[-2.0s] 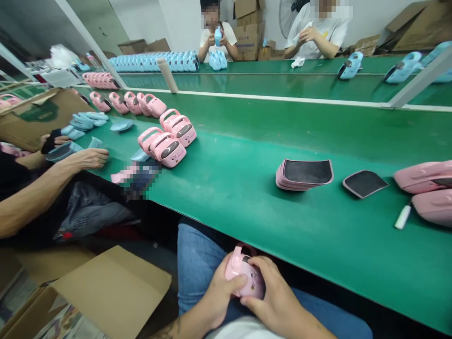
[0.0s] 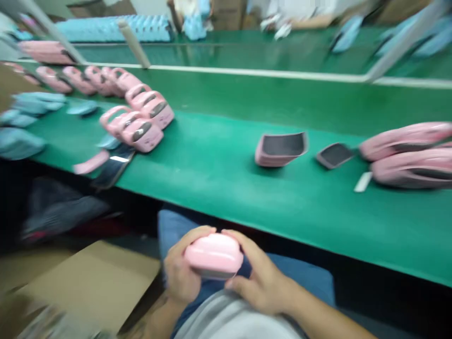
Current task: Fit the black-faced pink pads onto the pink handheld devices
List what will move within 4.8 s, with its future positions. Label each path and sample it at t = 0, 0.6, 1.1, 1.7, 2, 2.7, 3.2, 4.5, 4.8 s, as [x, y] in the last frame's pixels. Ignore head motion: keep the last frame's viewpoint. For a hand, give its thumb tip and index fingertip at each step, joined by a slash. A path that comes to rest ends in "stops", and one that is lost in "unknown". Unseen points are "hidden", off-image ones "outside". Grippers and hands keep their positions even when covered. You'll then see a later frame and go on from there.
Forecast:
pink handheld speaker with handle: [213, 255] [391, 159] [337, 90] [353, 94] stops
left hand: [184, 255]/[210, 237] [234, 114]/[239, 118] [252, 131]/[256, 136] [258, 136]/[262, 140] [259, 141]/[261, 142] [255, 137]/[259, 138] [257, 139]/[260, 139] [259, 142]/[261, 142] [260, 145]/[261, 144]
right hand: [224, 285]/[227, 232] [360, 176]/[362, 163] [332, 97]/[340, 97] [324, 128]/[326, 124] unknown

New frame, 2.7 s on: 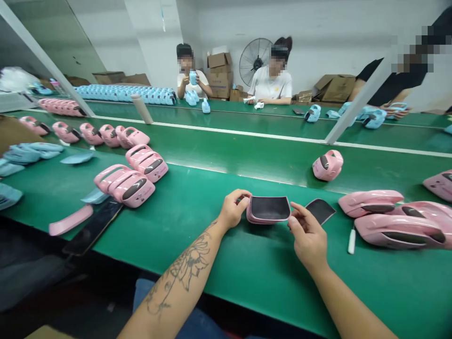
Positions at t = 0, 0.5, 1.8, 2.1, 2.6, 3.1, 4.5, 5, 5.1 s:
black-faced pink pad: [270, 208] [270, 208] [270, 211] [270, 213] [267, 212] [263, 212] [259, 242] [253, 248] [254, 247]
left hand: [247, 198]/[252, 197] [250, 200]/[252, 199] [252, 203]/[253, 201] [253, 206]/[254, 203] [253, 206]/[254, 201] [255, 215]/[252, 194] [181, 201]/[182, 199] [174, 197]/[173, 195] [174, 198]/[173, 197]

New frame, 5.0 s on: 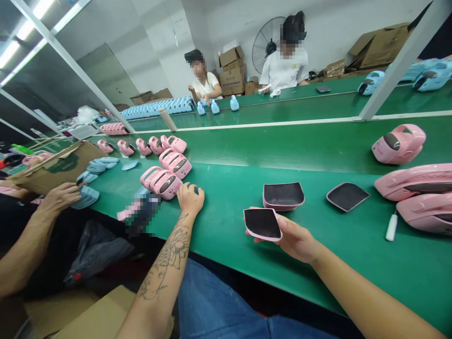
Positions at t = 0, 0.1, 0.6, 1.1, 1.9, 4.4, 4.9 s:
black-faced pink pad: [262, 223] [263, 222] [262, 224] [261, 226] [260, 226] [280, 212] [282, 208]
pink handheld speaker with handle: hidden hidden hidden hidden hidden [220, 186] [255, 232]
left hand: [199, 189]/[198, 188] [199, 189]/[198, 189] [199, 190]/[198, 190] [198, 190]/[198, 189] [198, 190]/[196, 187] [219, 181]/[218, 173] [242, 221]/[237, 203]
right hand: [276, 217]/[251, 212] [276, 216]/[252, 212] [274, 217]/[251, 214] [272, 219]/[250, 215] [272, 221]/[250, 216] [303, 204]/[262, 206] [301, 196]/[270, 200]

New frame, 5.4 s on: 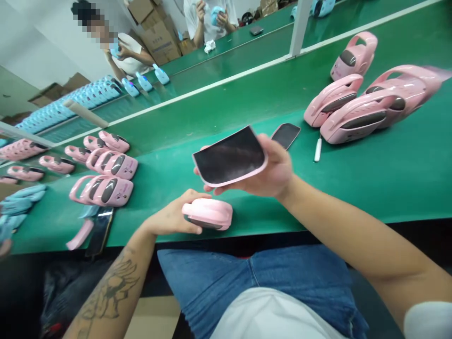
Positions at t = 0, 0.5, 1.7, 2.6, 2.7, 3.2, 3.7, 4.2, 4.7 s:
black-faced pink pad: [230, 158] [256, 248] [242, 247] [240, 230] [238, 227] [245, 218] [240, 218] stops
pink handheld speaker with handle: [208, 214] [201, 261] [223, 241] [221, 224] [223, 219] [235, 208] [232, 208] stops
left hand: [205, 231]/[211, 194] [190, 278]/[203, 245] [233, 273]/[219, 226] [240, 248]/[220, 206] [234, 239]/[222, 203] [239, 231]/[224, 190] [229, 223]/[221, 193] [225, 223]/[221, 196] [228, 226]/[220, 195]
right hand: [256, 125]/[208, 154] [270, 255]/[240, 224] [232, 281]/[239, 218] [234, 254]/[239, 205] [240, 244]/[244, 196] [253, 213]/[249, 189] [249, 225]/[256, 187] [249, 235]/[255, 197] [248, 224]/[252, 185]

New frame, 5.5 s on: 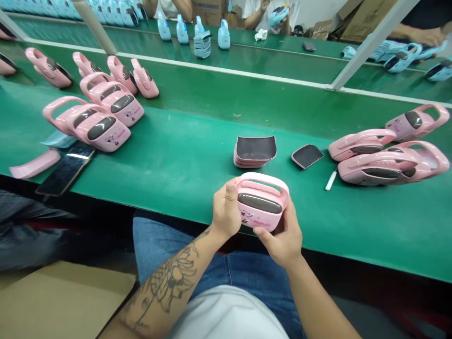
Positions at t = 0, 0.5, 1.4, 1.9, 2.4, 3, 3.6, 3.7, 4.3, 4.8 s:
black-faced pink pad: [256, 218] [250, 213] [274, 196] [268, 197] [263, 198] [259, 209] [258, 218] [260, 218] [257, 209] [276, 204]
pink handheld speaker with handle: [261, 202] [254, 199] [272, 191] [265, 193] [259, 195] [261, 196] [253, 201] [255, 201] [257, 197] [271, 204]
left hand: [229, 182]/[251, 180] [232, 177]/[247, 179] [255, 166]/[263, 179] unknown
right hand: [254, 226]/[279, 188] [249, 222]/[272, 186] [280, 201]/[273, 187] [278, 208]/[275, 194] [277, 202]/[258, 197] [264, 222]/[271, 189] [306, 193]/[267, 182] [310, 195]/[270, 184] [270, 212]/[273, 186] [299, 203]/[270, 199]

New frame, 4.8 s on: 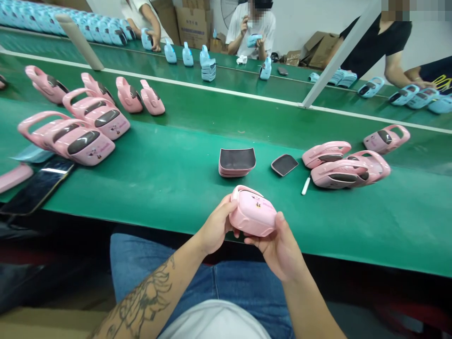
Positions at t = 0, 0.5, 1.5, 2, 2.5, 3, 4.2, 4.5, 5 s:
black-faced pink pad: [257, 211] [267, 214] [258, 209] [263, 211] [263, 212] [276, 215] [265, 212] [251, 214] [247, 217]
pink handheld speaker with handle: [253, 211] [259, 214] [245, 201] [250, 203] [250, 204] [250, 205] [242, 200] [233, 205] [234, 210]
white-handled pry tool: [306, 186] [306, 186] [339, 201] [318, 195] [311, 191] [269, 175] [288, 177] stops
left hand: [239, 198]/[250, 196] [252, 211]/[251, 193] [253, 222]/[245, 181] [259, 230]/[250, 183] [260, 230]/[250, 183] [261, 231]/[250, 184] [259, 227]/[239, 184] [249, 237]/[231, 187] [247, 244]/[231, 190]
right hand: [276, 209]/[253, 207] [280, 212]/[257, 210] [329, 199]/[325, 191] [317, 191]/[304, 192] [306, 186]/[296, 189] [269, 182]/[266, 189] [252, 224]/[264, 192] [244, 230]/[255, 192] [242, 232]/[249, 193]

